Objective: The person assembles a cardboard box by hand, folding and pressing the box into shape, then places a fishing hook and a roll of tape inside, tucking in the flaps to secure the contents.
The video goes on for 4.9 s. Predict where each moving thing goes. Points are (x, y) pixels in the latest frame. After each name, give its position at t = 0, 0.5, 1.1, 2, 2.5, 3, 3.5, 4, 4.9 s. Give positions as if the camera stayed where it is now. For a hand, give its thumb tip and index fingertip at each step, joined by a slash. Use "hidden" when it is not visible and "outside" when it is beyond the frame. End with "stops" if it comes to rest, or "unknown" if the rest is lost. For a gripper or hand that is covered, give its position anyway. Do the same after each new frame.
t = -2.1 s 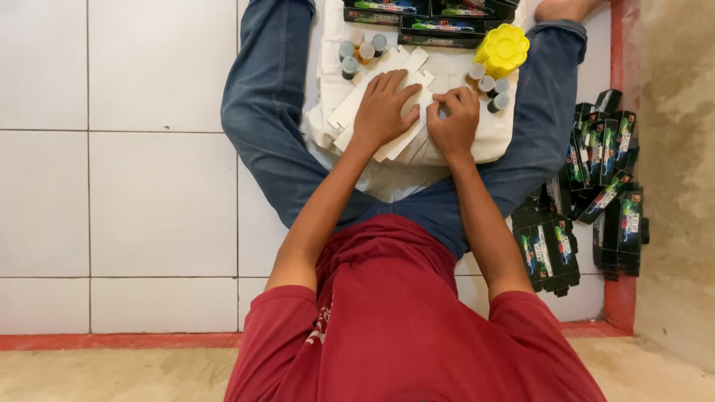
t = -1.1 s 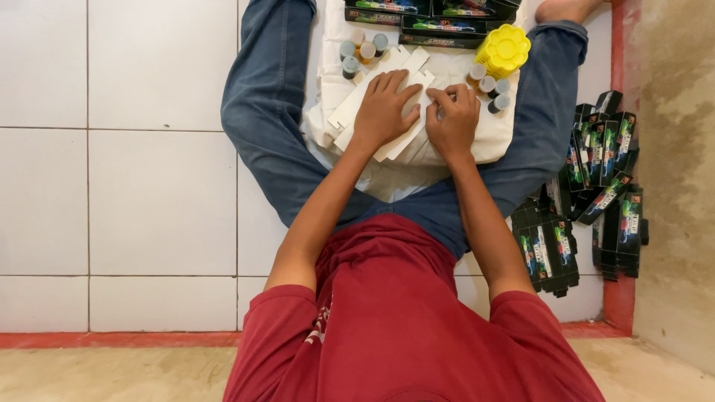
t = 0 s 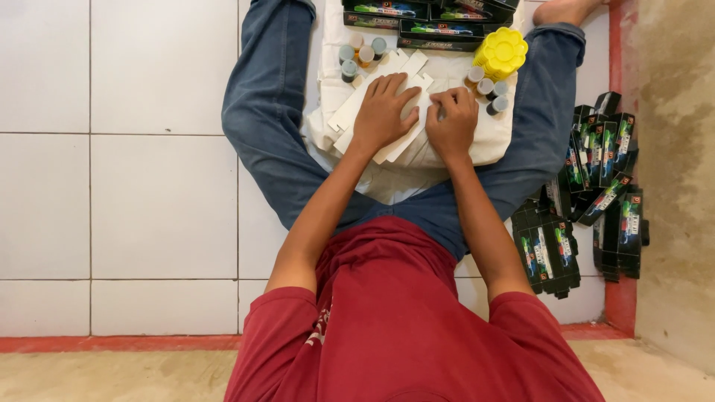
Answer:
flat cardboard box blank, white inside and black outside: (382, 107) (382, 107) (383, 108) (396, 121) (398, 131) stops
left hand: (416, 107)/(415, 88) (416, 107)/(415, 88) (414, 106)/(418, 90) (420, 127)/(419, 99) (420, 131)/(421, 99) (421, 115)/(416, 86) stops
right hand: (435, 104)/(432, 99) (441, 106)/(439, 104) (430, 103)/(433, 93) (438, 98)/(439, 89) (431, 102)/(431, 89) (436, 103)/(432, 86) (421, 108)/(418, 92) (417, 105)/(417, 86) (419, 126)/(422, 100)

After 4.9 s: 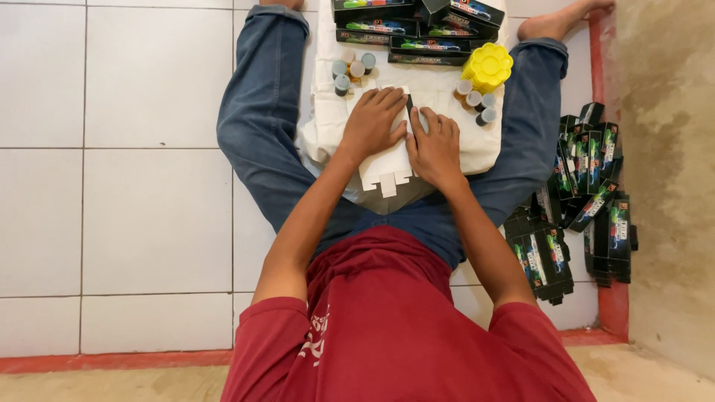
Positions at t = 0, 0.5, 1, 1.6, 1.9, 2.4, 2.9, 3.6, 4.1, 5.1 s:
right hand: (409, 135)/(411, 109) (408, 130)/(410, 105) (408, 135)/(415, 110) (405, 150)/(420, 123) (409, 157)/(420, 131) (413, 170)/(423, 141) (423, 177)/(422, 150) (416, 141)/(418, 128) (407, 111)/(406, 87) (409, 137)/(413, 114)

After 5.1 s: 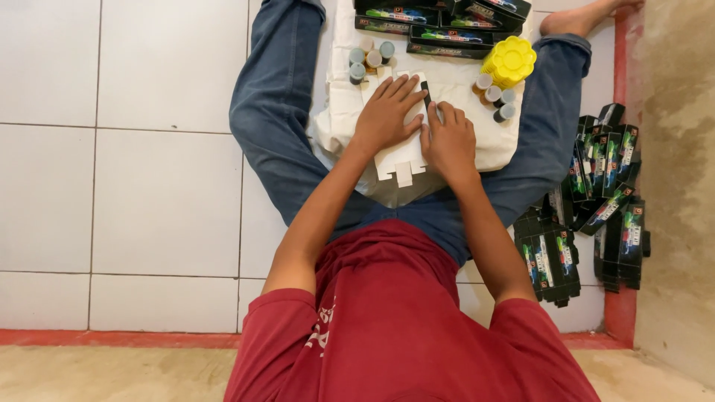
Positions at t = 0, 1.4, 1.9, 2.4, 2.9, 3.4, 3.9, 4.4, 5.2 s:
right hand: (425, 127)/(430, 104) (442, 118)/(440, 101) (432, 118)/(431, 103) (433, 121)/(434, 104) (434, 122)/(436, 100) (431, 102)/(431, 105) (433, 104)/(426, 95) (432, 106)/(433, 95) (434, 129)/(435, 118)

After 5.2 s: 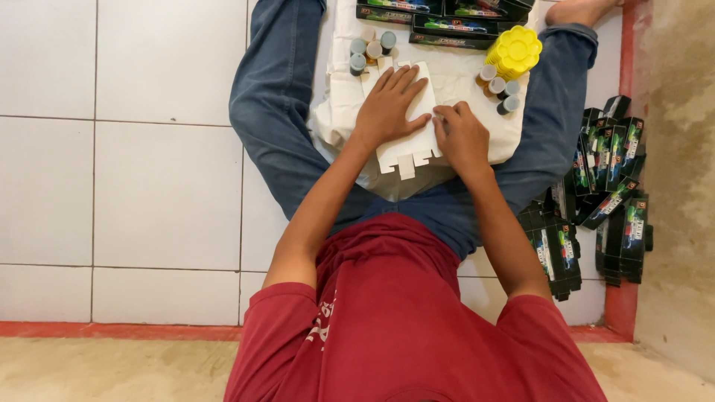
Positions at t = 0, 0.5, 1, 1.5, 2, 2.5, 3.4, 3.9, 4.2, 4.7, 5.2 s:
left hand: (428, 113)/(422, 77) (426, 114)/(424, 76) (426, 115)/(423, 75) (427, 111)/(424, 77) (426, 114)/(422, 76) (428, 113)/(423, 76) (427, 116)/(424, 72) (432, 107)/(427, 64) stops
right hand: (437, 120)/(438, 110) (434, 98)/(425, 65) (432, 104)/(428, 75) (428, 110)/(430, 83) (423, 122)/(433, 96) (423, 130)/(434, 102) (431, 129)/(436, 98) (437, 124)/(443, 97) (436, 131)/(446, 103) (438, 140)/(448, 109) (439, 152)/(450, 118)

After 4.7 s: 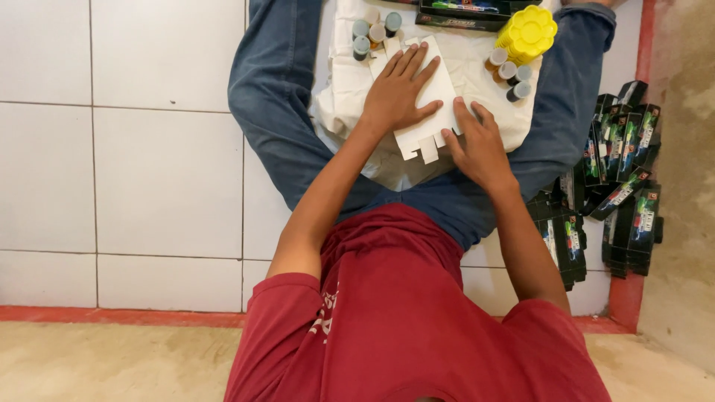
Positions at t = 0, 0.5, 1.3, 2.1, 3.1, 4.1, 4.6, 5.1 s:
left hand: (439, 100)/(434, 54) (438, 101)/(435, 56) (438, 102)/(434, 55) (437, 102)/(432, 62) (428, 98)/(428, 73) (430, 97)/(426, 65) stops
right hand: (446, 134)/(457, 102) (447, 146)/(459, 112) (460, 117)/(465, 103) (458, 110)/(459, 88) (461, 106)/(462, 87) (439, 112)/(435, 102) (435, 96)/(425, 55) (436, 98)/(434, 63)

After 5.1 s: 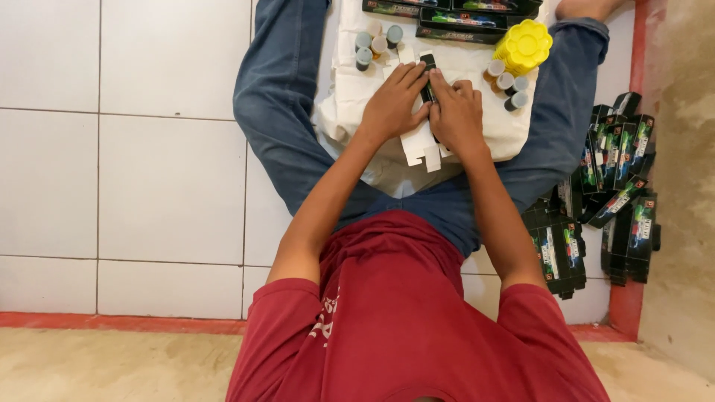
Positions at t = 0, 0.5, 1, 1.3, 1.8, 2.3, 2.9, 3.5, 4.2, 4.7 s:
flat cardboard box blank, white inside and black outside: (422, 109) (422, 110) (422, 99) stops
right hand: (435, 106)/(433, 71) (438, 109)/(438, 78) (436, 98)/(436, 65) (436, 100)/(436, 70) (435, 109)/(441, 79) (430, 123)/(442, 91) (434, 141)/(449, 105) (438, 150)/(447, 120) (431, 136)/(444, 101) (429, 136)/(447, 104)

